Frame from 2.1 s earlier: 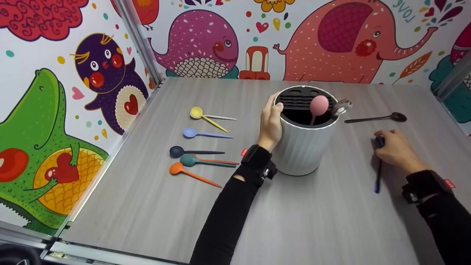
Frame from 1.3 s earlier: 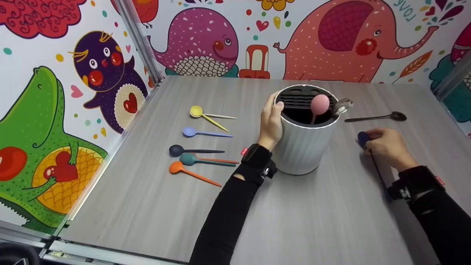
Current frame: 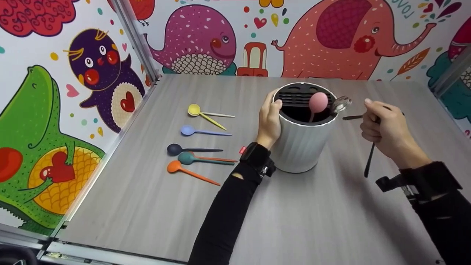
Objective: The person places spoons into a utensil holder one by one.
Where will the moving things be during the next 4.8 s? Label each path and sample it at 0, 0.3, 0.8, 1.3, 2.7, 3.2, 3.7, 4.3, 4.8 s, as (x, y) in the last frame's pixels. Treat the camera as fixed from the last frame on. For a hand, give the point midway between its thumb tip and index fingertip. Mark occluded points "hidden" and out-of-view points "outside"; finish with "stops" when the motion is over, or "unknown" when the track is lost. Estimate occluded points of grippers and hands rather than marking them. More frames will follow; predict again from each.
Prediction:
shiny blue metal spoon: (373, 144) (379, 127) (384, 107) (386, 81) (340, 101) (337, 107) stops
right hand: (372, 114) (386, 98) (410, 72) (432, 44) (349, 70) (339, 86) (338, 89) (348, 84) (363, 88)

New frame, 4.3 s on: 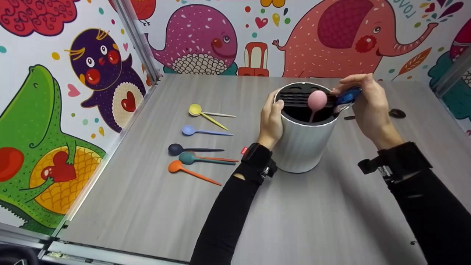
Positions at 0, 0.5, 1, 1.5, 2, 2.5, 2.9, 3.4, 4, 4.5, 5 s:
dark metal spoon: (352, 118) (352, 118) (352, 118) (352, 118) (352, 118) (373, 113) (370, 118) (358, 130) (352, 146) (350, 153) (356, 155)
right hand: (350, 84) (365, 88) (365, 99) (369, 97) (360, 112) (351, 122) (348, 129) (337, 145) (331, 168) (344, 178) (353, 157)

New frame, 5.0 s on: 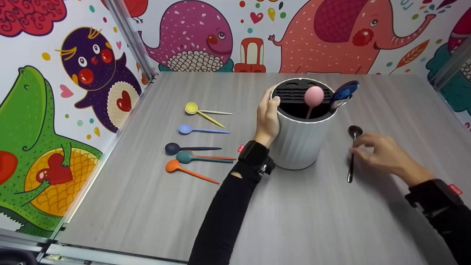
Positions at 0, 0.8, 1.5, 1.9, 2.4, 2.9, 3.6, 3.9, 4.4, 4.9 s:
dark metal spoon: (352, 154) (353, 152) (368, 158) (362, 154) (365, 151) (369, 141) (376, 120) (379, 105) (386, 74) (363, 78)
right hand: (351, 153) (352, 129) (350, 133) (345, 126) (359, 120) (376, 112) (399, 88) (408, 71) (423, 36) (395, 46)

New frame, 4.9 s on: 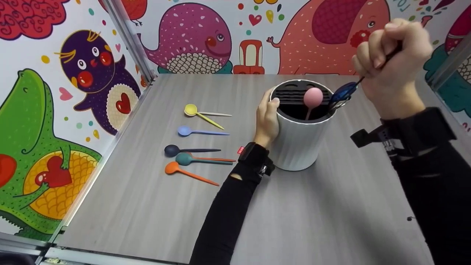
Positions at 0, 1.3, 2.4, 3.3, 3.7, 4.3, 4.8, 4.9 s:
dark metal spoon: (361, 79) (316, 108) (295, 116) stops
right hand: (392, 47) (315, 92) (356, 78) (340, 87) (320, 90) (322, 93) stops

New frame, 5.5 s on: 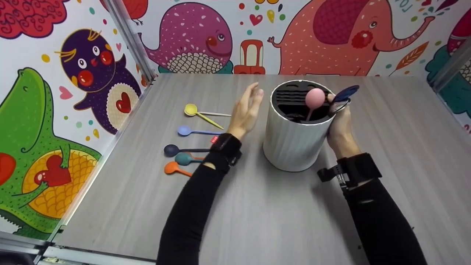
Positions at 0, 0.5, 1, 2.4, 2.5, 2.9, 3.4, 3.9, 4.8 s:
yellow plastic spoon: (204, 118) (204, 118) (204, 118) (205, 105) (204, 101) (207, 92) (221, 85) (233, 106) (267, 60)
left hand: (259, 91) (219, 82) (196, 93) (198, 106) (200, 103) (208, 92) (228, 88) (249, 82) (265, 32)

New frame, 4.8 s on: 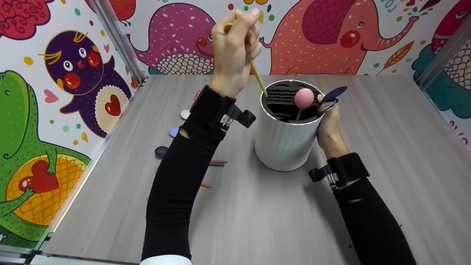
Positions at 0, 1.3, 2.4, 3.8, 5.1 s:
yellow plastic spoon: (249, 60) (276, 97) (301, 116) stops
white plastic spoon: (187, 115) (187, 115) (187, 115) (187, 115) (202, 143)
left hand: (251, 32) (283, 94) (264, 86) (195, 87) (200, 121)

